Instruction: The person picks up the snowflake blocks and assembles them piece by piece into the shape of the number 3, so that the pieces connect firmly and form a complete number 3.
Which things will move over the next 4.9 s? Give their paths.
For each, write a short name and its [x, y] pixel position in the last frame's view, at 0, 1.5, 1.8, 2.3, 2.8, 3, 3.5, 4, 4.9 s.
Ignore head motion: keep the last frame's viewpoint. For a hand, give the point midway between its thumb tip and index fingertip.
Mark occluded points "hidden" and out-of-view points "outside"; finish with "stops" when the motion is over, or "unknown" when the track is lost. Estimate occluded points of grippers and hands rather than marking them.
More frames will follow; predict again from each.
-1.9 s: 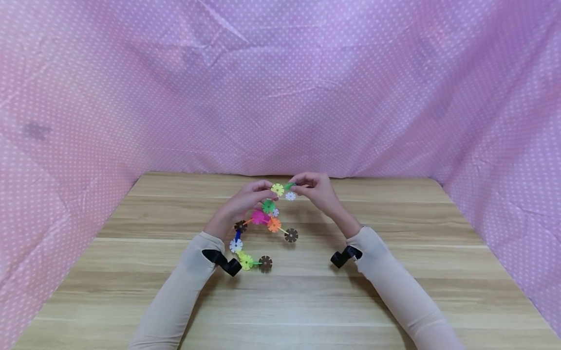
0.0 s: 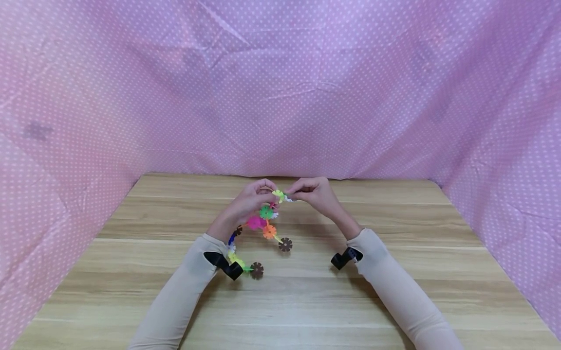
green snowflake block: [286, 194] [275, 191] [274, 192] [274, 191] [274, 189] [274, 190] [277, 190] stops
white snowflake block: [274, 215] [274, 215] [274, 215] [274, 216] [285, 219] [288, 211] [290, 191] stops
right hand: [286, 195] [281, 209] [274, 215] [271, 218] [284, 218] [285, 209] [288, 186] stops

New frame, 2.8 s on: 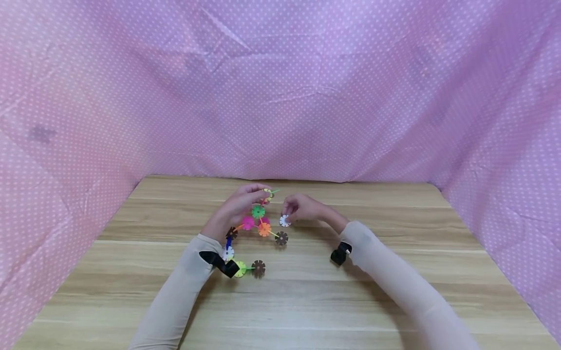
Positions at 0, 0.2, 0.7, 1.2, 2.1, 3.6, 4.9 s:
green snowflake block: [274, 192] [275, 192] [277, 192] [279, 194] [280, 194] [278, 195] [263, 198]
white snowflake block: [285, 221] [288, 213] [290, 193] [288, 193] [289, 193] [286, 193] [270, 191]
right hand: [284, 220] [285, 211] [288, 189] [286, 189] [288, 190] [285, 190] [260, 223]

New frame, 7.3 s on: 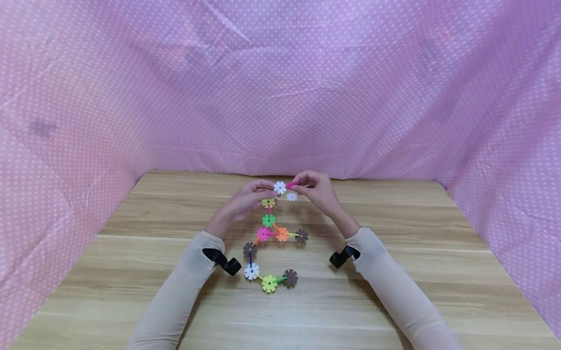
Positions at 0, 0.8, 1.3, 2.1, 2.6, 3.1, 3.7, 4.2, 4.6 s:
multicolored snowflake block assembly: [264, 234] [260, 240] [260, 242] [257, 239] stops
pink snowflake block: [292, 186] [287, 191] [287, 192] [285, 190] [280, 191] stops
white snowflake block: [292, 196] [292, 196] [292, 196] [292, 196] [292, 196] [292, 196] [292, 198] [294, 202] [299, 206]
right hand: [290, 186] [286, 192] [286, 193] [283, 192] [287, 191] [294, 201] [290, 198] [292, 203] [297, 206]

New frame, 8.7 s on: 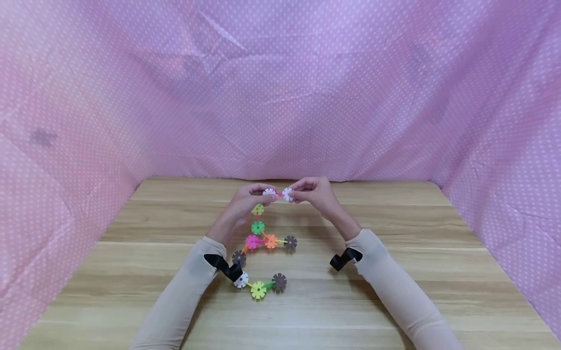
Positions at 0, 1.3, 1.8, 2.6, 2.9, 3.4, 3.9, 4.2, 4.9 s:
multicolored snowflake block assembly: [252, 242] [252, 241] [253, 240] [253, 243] [255, 244] [265, 239] [271, 240] [273, 242] [278, 236]
green snowflake block: hidden hidden hidden hidden hidden [279, 201] [288, 206] [294, 211] [309, 220]
white snowflake block: [269, 193] [268, 192] [269, 191] [271, 195] [273, 196] [285, 195] [295, 200] [302, 207] [317, 221]
pink snowflake block: [279, 194] [278, 193] [278, 192] [279, 195] [281, 196] [293, 194] [303, 200] [310, 208] [324, 226]
white snowflake block: [288, 194] [287, 194] [287, 193] [287, 195] [288, 195] [301, 193] [312, 200] [318, 208] [331, 232]
left hand: [273, 193] [273, 192] [273, 191] [274, 195] [276, 196] [267, 211] [255, 242] [257, 248] [261, 235]
right hand: [287, 192] [287, 191] [287, 191] [287, 192] [288, 192] [300, 190] [311, 200] [318, 211] [331, 235]

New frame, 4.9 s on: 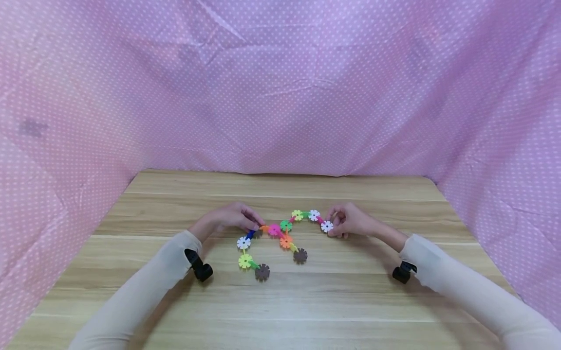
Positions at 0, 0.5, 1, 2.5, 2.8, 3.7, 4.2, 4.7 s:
multicolored snowflake block assembly: [274, 230] [274, 230] [274, 230] [283, 220] [283, 220] [294, 213] [299, 212] [300, 213]
green snowflake block: [306, 215] [306, 215] [306, 215] [320, 230] [319, 231] [324, 234] [322, 241] [315, 245]
white snowflake block: [314, 216] [314, 216] [314, 216] [326, 237] [325, 237] [329, 242] [322, 249] [315, 252]
pink snowflake block: [321, 221] [320, 221] [320, 222] [327, 246] [327, 247] [326, 251] [317, 256] [307, 258]
white snowflake block: [327, 227] [326, 227] [326, 228] [327, 255] [327, 255] [324, 259] [311, 264] [299, 264]
left hand: [258, 229] [242, 231] [240, 242] [238, 219] [235, 231] [253, 221] [261, 209] [260, 203]
right hand: [327, 230] [325, 217] [315, 216] [325, 228] [316, 225] [320, 230] [318, 237] [314, 240]

